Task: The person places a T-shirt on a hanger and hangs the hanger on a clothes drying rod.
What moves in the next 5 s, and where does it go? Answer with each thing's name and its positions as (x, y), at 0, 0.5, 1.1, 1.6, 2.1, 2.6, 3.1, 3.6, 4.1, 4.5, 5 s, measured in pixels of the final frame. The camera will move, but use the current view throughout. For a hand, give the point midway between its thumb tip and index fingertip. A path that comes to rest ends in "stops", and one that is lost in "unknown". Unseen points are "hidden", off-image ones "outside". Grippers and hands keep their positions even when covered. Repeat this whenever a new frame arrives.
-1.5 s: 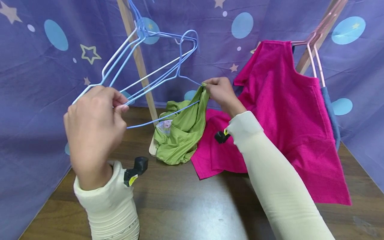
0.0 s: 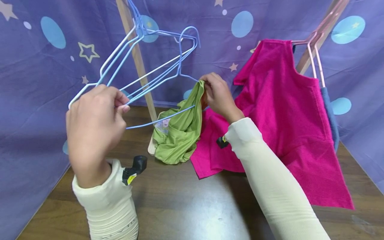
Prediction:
green T-shirt: (181, 131) (181, 129) (183, 125) (186, 122) (189, 121) (190, 119) (198, 106) (198, 109) (196, 110) (191, 111) (185, 111)
blue wire hanger: (178, 84) (181, 82) (189, 79) (195, 76) (201, 77) (204, 75) (205, 73) (206, 73) (210, 71) (216, 71) (219, 69)
left hand: (120, 104) (123, 105) (134, 99) (147, 98) (157, 97) (159, 92) (194, 109) (198, 127) (189, 129) (173, 124) (152, 104)
right hand: (198, 84) (196, 79) (203, 72) (209, 68) (210, 70) (210, 68) (213, 67) (214, 67) (217, 67) (222, 69) (225, 69)

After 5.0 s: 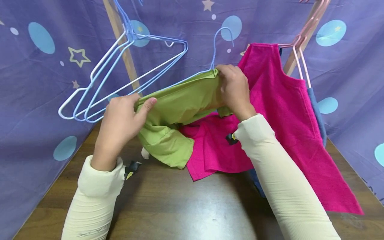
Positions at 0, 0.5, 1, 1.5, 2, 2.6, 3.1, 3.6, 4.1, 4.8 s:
green T-shirt: (177, 113) (177, 116) (176, 116) (176, 116) (176, 119) (174, 117) (172, 116) (172, 115) (171, 114) (169, 114)
blue wire hanger: (210, 72) (205, 77) (205, 77) (206, 77) (203, 77) (203, 76) (199, 75) (196, 77) (191, 80) (184, 79)
left hand: (144, 108) (149, 103) (143, 97) (138, 102) (144, 106) (143, 97) (146, 93) (149, 90) (154, 89) (147, 89)
right hand: (215, 71) (210, 75) (211, 76) (213, 76) (209, 78) (211, 77) (206, 76) (202, 77) (196, 81) (198, 84)

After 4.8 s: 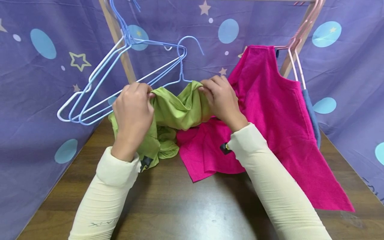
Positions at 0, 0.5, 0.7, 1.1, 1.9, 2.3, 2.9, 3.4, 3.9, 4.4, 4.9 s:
green T-shirt: (167, 116) (165, 116) (165, 116) (164, 116) (168, 118) (170, 120) (168, 122) (166, 123) (163, 121) (161, 123) (156, 124)
blue wire hanger: (181, 82) (175, 81) (175, 81) (171, 79) (183, 84) (190, 87) (196, 86) (202, 83) (204, 81) (205, 81) (207, 84)
left hand: (146, 92) (141, 92) (140, 92) (137, 90) (148, 94) (157, 98) (151, 102) (139, 106) (130, 112) (118, 111) (101, 106)
right hand: (196, 86) (203, 87) (204, 87) (209, 88) (197, 83) (191, 86) (197, 84) (202, 81) (203, 80) (205, 80) (207, 83)

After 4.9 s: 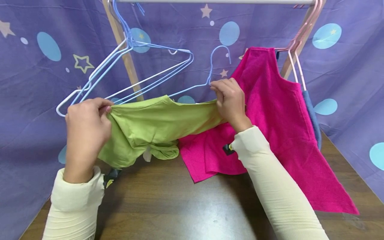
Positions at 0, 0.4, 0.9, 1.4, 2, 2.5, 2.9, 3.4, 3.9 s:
green T-shirt: (157, 125) (157, 126) (165, 126) (168, 127) (167, 126) stops
blue wire hanger: (208, 85) (206, 87) (200, 86) (195, 88) (193, 88) (184, 84) (180, 86) (177, 86) (176, 86)
left hand: (104, 107) (102, 108) (120, 108) (141, 104) (134, 104) (126, 103) (139, 101) (138, 100) (135, 99)
right hand: (208, 84) (206, 86) (200, 86) (196, 88) (199, 89) (211, 92) (210, 93) (211, 93) (213, 96)

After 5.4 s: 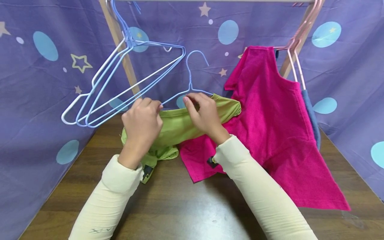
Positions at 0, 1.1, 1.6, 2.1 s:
blue wire hanger: (190, 91) (191, 90) (194, 86) (196, 80)
left hand: (154, 105) (161, 110) (163, 111) (151, 112)
right hand: (180, 98) (190, 86) (194, 82) (195, 75)

